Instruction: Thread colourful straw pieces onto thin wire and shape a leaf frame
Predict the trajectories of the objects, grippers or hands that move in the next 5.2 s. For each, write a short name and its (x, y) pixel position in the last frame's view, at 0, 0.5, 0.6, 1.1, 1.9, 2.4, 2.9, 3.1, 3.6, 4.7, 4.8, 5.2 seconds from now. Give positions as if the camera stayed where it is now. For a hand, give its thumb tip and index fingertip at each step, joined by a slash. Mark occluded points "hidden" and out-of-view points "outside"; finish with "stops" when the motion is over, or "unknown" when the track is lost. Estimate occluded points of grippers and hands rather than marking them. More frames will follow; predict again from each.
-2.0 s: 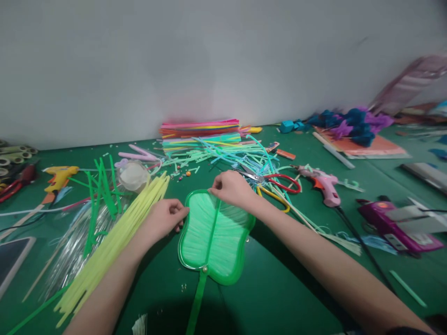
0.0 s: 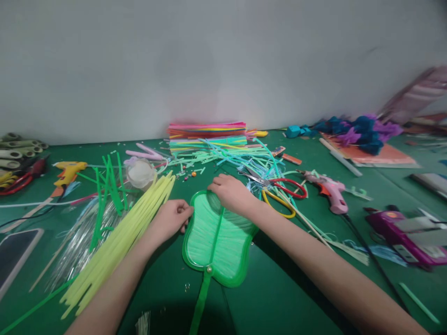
left hand: (198, 210)/(189, 217) (196, 208)/(188, 218) (195, 204)/(186, 214) (205, 188)/(204, 193) (206, 188)/(205, 193) (207, 189)/(206, 191) (197, 196)/(190, 201) (198, 200)/(190, 205) (197, 202)/(190, 207) (196, 222)/(189, 231) stops
right hand: (218, 190)/(211, 191) (218, 190)/(211, 191) (219, 190)/(211, 190) (216, 189)/(212, 190) (228, 189)/(217, 192) (226, 193)/(223, 194) (227, 194)/(225, 196) (227, 194)/(225, 196) (211, 191)/(210, 191) (209, 191)/(208, 193) (209, 191)/(208, 191) (191, 246)/(195, 238)

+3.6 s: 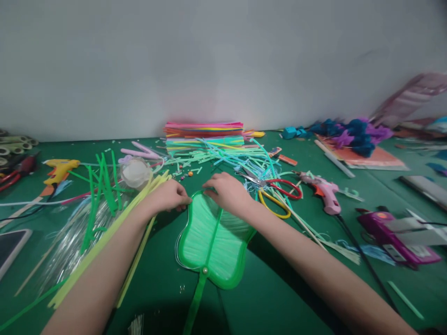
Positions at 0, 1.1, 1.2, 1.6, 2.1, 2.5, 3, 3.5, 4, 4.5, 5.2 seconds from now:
thin silver wire: (187, 217) (191, 221) (190, 219) (188, 222) (178, 214) (184, 213) (181, 213) (183, 213) (182, 209) (181, 208) (172, 205)
left hand: (194, 202)/(186, 207) (192, 222)/(185, 232) (192, 222)/(185, 233) (189, 223)/(183, 232) (182, 217)/(174, 223) (185, 213)/(179, 222) (184, 214)/(179, 222) (185, 215)/(180, 223) (186, 203)/(190, 212) (188, 204)/(190, 207) (181, 199)/(188, 201)
right hand: (208, 192)/(206, 191) (205, 191)/(205, 193) (206, 191)/(204, 191) (187, 247)/(191, 239) (177, 262)/(183, 260) (183, 243)/(189, 243) (187, 248)/(189, 251) (194, 255)/(194, 256) (199, 236)/(190, 239) (203, 216)/(204, 213) (208, 215)/(206, 203)

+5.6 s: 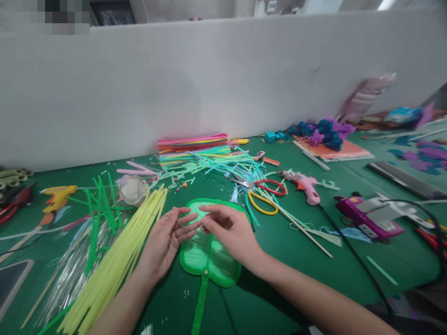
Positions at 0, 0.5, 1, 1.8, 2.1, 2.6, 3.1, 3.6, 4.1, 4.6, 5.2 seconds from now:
thin silver wire: (171, 213) (180, 216) (178, 216) (179, 189) (174, 187) (170, 186) (178, 209) (180, 220) (180, 219) (186, 223) (187, 222)
left hand: (180, 210)/(187, 211) (194, 216)/(193, 218) (180, 210)/(182, 210) (157, 199)/(155, 193) (152, 198)/(157, 194) (159, 201)/(162, 199) (172, 207)/(180, 208) (186, 213)/(183, 217) (186, 217)/(183, 220) (190, 221)/(186, 229) (190, 219)/(182, 231)
right hand: (203, 219)/(198, 209) (203, 230)/(191, 217) (192, 232)/(193, 232) (214, 205)/(213, 205) (213, 206)/(212, 205) (216, 208)/(213, 204) (194, 244)/(192, 244) (196, 238)/(192, 230) (214, 197)/(210, 195) (214, 199)/(211, 201) (213, 203)/(215, 202)

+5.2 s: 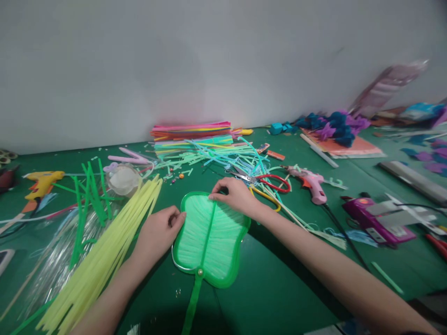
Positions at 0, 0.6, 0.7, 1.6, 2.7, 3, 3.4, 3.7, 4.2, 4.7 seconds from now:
thin silver wire: (182, 216) (181, 214) (183, 217) (170, 207) (170, 209) (172, 208) (183, 213) (184, 215) (184, 218) (183, 220)
left hand: (185, 214)/(177, 226) (185, 212)/(177, 224) (186, 214)/(178, 226) (174, 206)/(165, 221) (173, 211)/(165, 228) (177, 206)/(169, 222) (187, 211)/(179, 223) (188, 213)/(180, 224) (186, 217)/(180, 227) (187, 216)/(179, 227)
right hand: (210, 197)/(213, 196) (214, 194)/(215, 196) (215, 194)/(215, 196) (206, 181)/(209, 182) (182, 173)/(194, 178) (203, 181)/(199, 183) (209, 191)/(208, 191) (213, 195)/(210, 196) (216, 193)/(210, 196) (216, 196)/(209, 195)

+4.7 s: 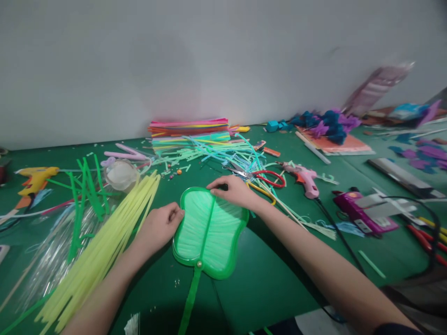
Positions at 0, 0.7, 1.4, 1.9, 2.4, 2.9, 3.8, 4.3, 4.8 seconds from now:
thin silver wire: (182, 214) (181, 217) (184, 221) (180, 224) (175, 227) (179, 229) (178, 231) (160, 212) (160, 200)
left hand: (185, 211)/(177, 221) (185, 217)/(174, 228) (187, 221)/(178, 231) (184, 225)/(170, 237) (180, 233)/(167, 244) (182, 237)/(164, 245) (184, 242)/(171, 252) (166, 219)/(156, 234) (163, 195)/(167, 199)
right hand: (214, 191)/(207, 190) (212, 191)/(208, 191) (213, 191)/(208, 191) (213, 191)/(207, 191) (212, 191)/(208, 192) (212, 191)/(207, 192) (212, 191)/(208, 191) (218, 166)/(226, 153) (206, 294)/(198, 271)

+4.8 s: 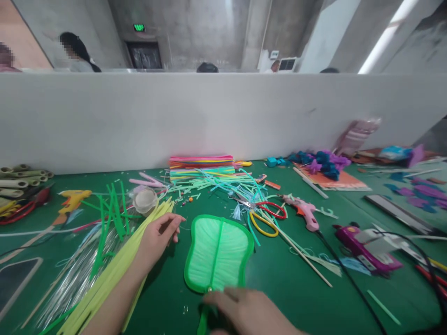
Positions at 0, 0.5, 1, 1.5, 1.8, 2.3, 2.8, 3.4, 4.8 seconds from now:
green leaf-shaped fan: (218, 254) (207, 231) (193, 175) (172, 157) (142, 143) (126, 170) (107, 204) stops
thin silver wire: (178, 223) (170, 222) (162, 219) (170, 223) (163, 226) (105, 241) (142, 232) (210, 231) (204, 175)
left hand: (182, 218)/(183, 223) (178, 221)/(173, 232) (167, 219)/(165, 233) (177, 225)/(174, 237) (175, 231)/(179, 233) (134, 248)/(147, 250) (155, 244)/(164, 249) (204, 249)/(210, 245) (190, 174)/(187, 179)
right hand: (214, 324)/(207, 298) (197, 274)/(200, 285) (206, 198)/(208, 196) (196, 164)/(193, 159) (159, 160)/(158, 161) unknown

